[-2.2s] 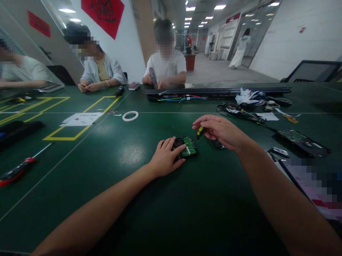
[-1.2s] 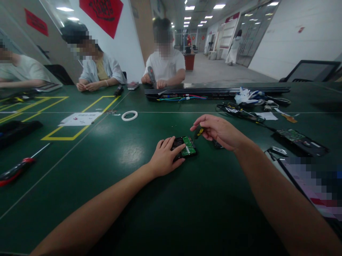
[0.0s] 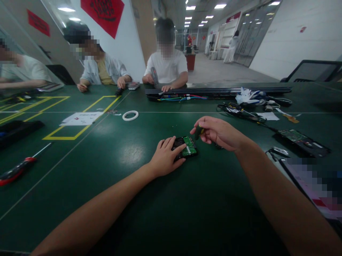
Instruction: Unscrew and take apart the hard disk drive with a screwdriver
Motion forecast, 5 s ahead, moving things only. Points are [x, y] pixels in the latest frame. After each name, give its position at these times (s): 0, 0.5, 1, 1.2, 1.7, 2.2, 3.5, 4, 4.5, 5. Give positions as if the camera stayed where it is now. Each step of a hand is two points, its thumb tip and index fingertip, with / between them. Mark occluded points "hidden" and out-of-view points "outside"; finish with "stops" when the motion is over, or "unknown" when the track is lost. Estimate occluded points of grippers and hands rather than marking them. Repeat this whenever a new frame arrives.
small black and yellow screwdriver: [198, 132] [199, 130] [200, 130] [199, 130] [198, 131] [199, 129] [198, 128] [198, 128] [198, 125] [197, 125]
right hand: [198, 123]/[196, 126] [199, 121]/[195, 126] [200, 122]/[197, 123] [200, 121]/[197, 125] [199, 122]/[197, 125] [199, 121]/[197, 122] [200, 119]/[196, 120] [198, 120]/[193, 119] [196, 126]/[196, 119] [196, 126]/[197, 118]

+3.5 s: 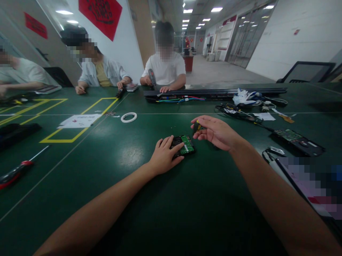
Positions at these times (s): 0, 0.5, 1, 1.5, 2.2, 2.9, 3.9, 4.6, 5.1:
right hand: [197, 120]/[194, 121] [196, 121]/[191, 120] [194, 127]/[194, 120] [194, 127]/[195, 119] [195, 126]/[196, 120] [195, 126]/[195, 120] [196, 126]/[196, 119] [193, 130]/[194, 121] [191, 129]/[192, 121]

